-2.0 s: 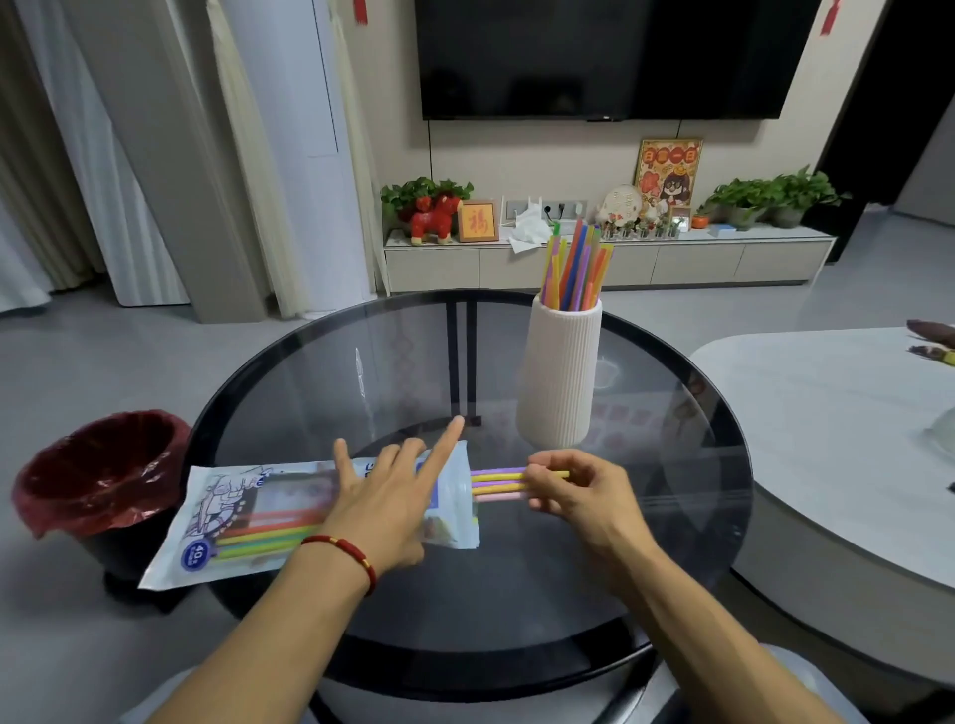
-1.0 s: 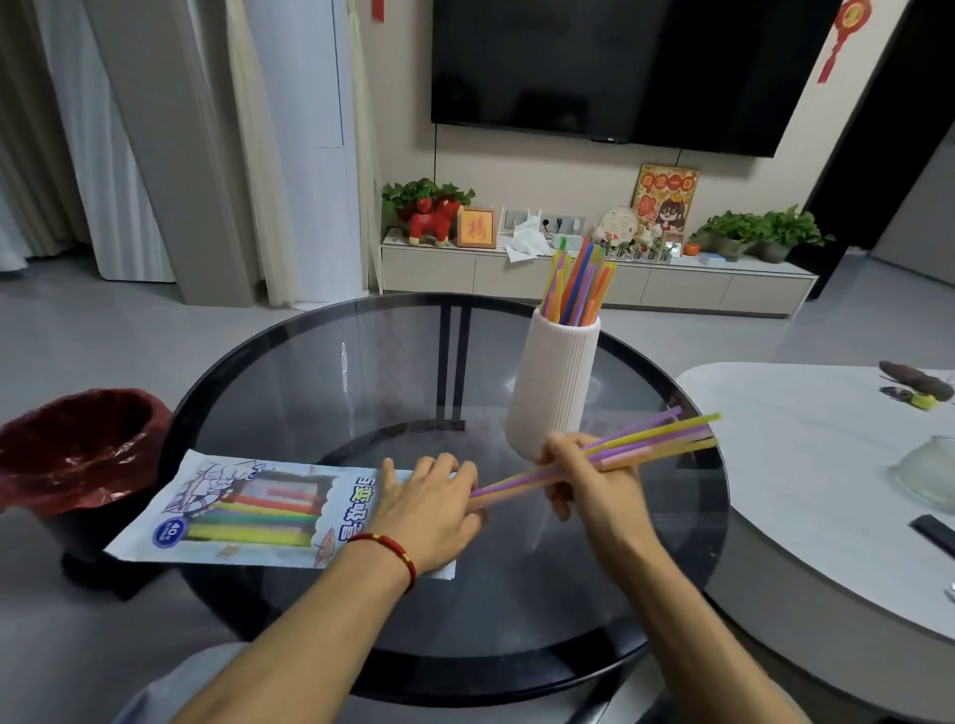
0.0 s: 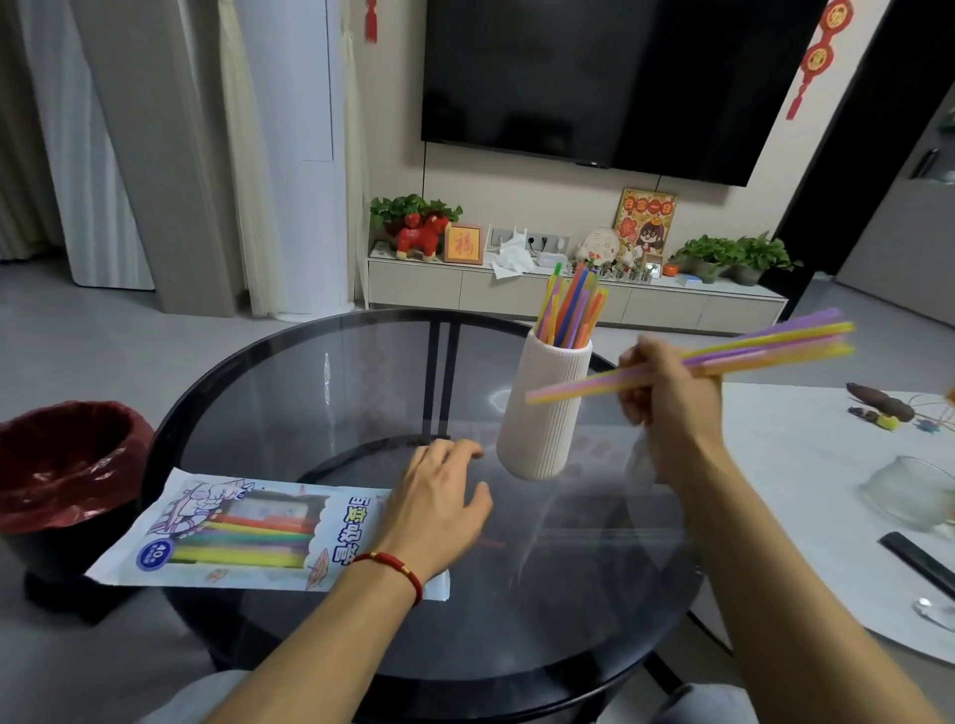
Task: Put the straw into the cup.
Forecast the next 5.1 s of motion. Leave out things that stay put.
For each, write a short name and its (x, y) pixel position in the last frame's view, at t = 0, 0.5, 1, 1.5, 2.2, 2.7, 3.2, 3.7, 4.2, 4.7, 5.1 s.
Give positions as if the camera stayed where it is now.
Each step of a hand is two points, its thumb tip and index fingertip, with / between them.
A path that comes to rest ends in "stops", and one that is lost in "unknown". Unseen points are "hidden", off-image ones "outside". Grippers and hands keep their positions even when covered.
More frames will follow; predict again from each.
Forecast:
plastic straw wrapper: (276, 537) (276, 537) (276, 537) (276, 537) (276, 537) (296, 534) (328, 460) (296, 506) (297, 501) (276, 514) (258, 518)
bunch of yellow, purple and orange straws: (689, 363) (678, 253) (580, 274) (583, 301) hidden hidden hidden hidden hidden hidden hidden
bunch of green, pink, purple and yellow straws: hidden hidden hidden hidden hidden hidden (282, 473) (461, 518) (513, 508) (558, 498) (608, 417)
left hand: (484, 476)/(482, 446) (607, 359)/(552, 302) (590, 356)/(549, 326) (592, 364)/(561, 335) (586, 367)/(538, 326) (410, 599)/(415, 477) (409, 550)/(483, 450) (379, 551)/(420, 442) (478, 520)/(470, 499) (465, 527)/(460, 514) (452, 526)/(453, 509)
right hand: (642, 340)/(626, 364) (636, 254)/(619, 286) (549, 268)/(601, 226) (585, 252)/(621, 178) (567, 288)/(557, 251) (493, 514)/(497, 526) (486, 507)/(457, 526) (500, 508)/(499, 510) (575, 489)/(568, 471) (524, 474)/(509, 496) (574, 396)/(575, 422)

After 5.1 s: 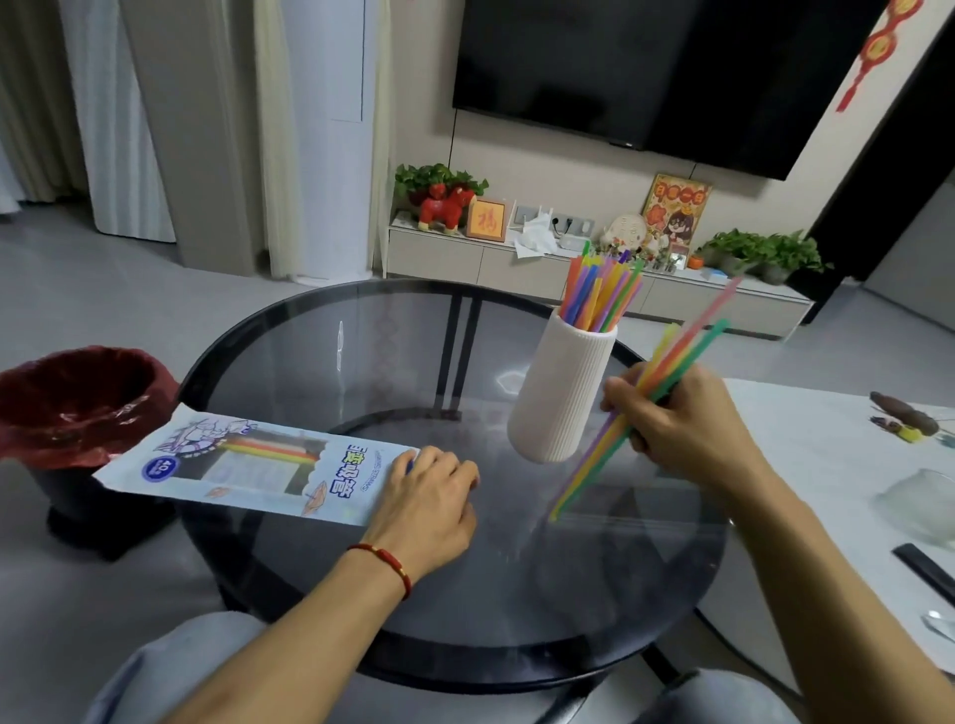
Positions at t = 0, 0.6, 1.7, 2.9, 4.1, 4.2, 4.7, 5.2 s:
plastic straw wrapper: (284, 473) (305, 460) (305, 460) (373, 357) (307, 489) (285, 484) stops
bunch of green, pink, purple and yellow straws: (642, 403) (712, 329) (612, 268) hidden hidden hidden hidden hidden
pair of red and yellow straws: (272, 451) (272, 451) (272, 451) (368, 339) (671, 442) (714, 418) (767, 241) (668, 244)
left hand: (471, 498)/(473, 482) (482, 488)/(487, 469) (472, 481)/(486, 453) (479, 525)/(509, 425) (541, 477)/(524, 480) (557, 446)/(544, 421) (619, 357)/(582, 308) (607, 365)/(576, 316)
right hand: (608, 379)/(607, 405) (662, 309)/(637, 337) (598, 213)/(679, 145) (487, 466)/(453, 480) (605, 434)/(594, 438) (656, 401)/(640, 406) (693, 247)/(678, 260) (627, 225)/(672, 157)

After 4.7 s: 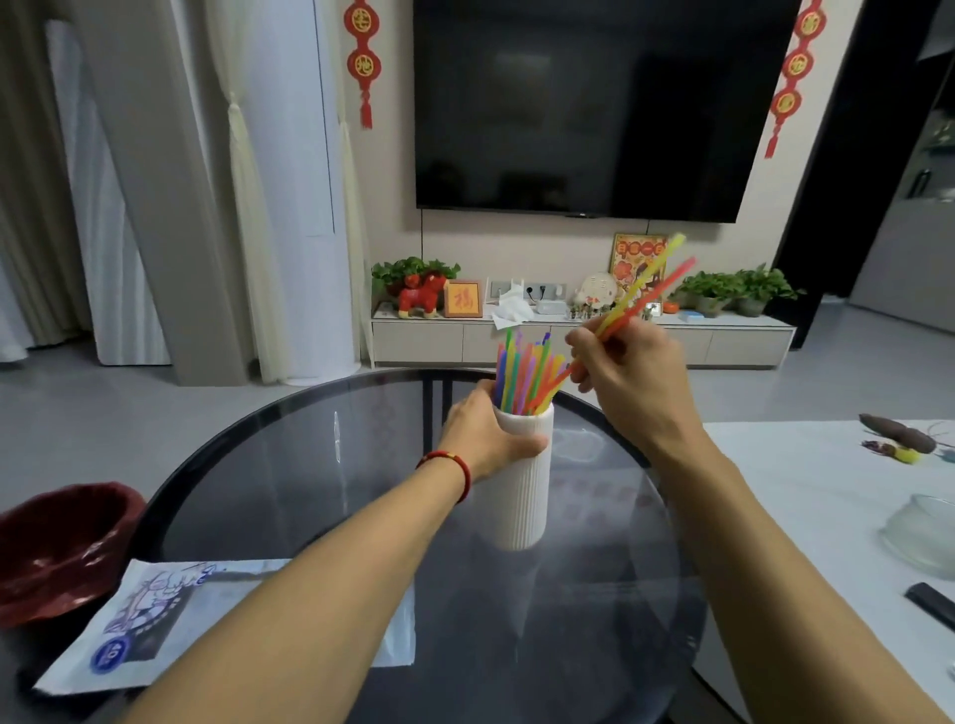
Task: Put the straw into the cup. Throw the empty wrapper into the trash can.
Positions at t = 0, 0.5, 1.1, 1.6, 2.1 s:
plastic straw wrapper: (224, 615) (224, 615) (224, 615) (252, 617) (108, 555)
pair of red and yellow straws: (615, 324) (541, 336) hidden hidden hidden
left hand: (548, 433)/(512, 389) (536, 444)/(506, 398) (529, 441)/(497, 396) (364, 578)/(365, 531) (107, 593)/(129, 574)
right hand: (582, 327)/(574, 339) (519, 316)/(545, 253) (503, 343)/(499, 317) (377, 589)/(389, 536) (140, 557)/(180, 573)

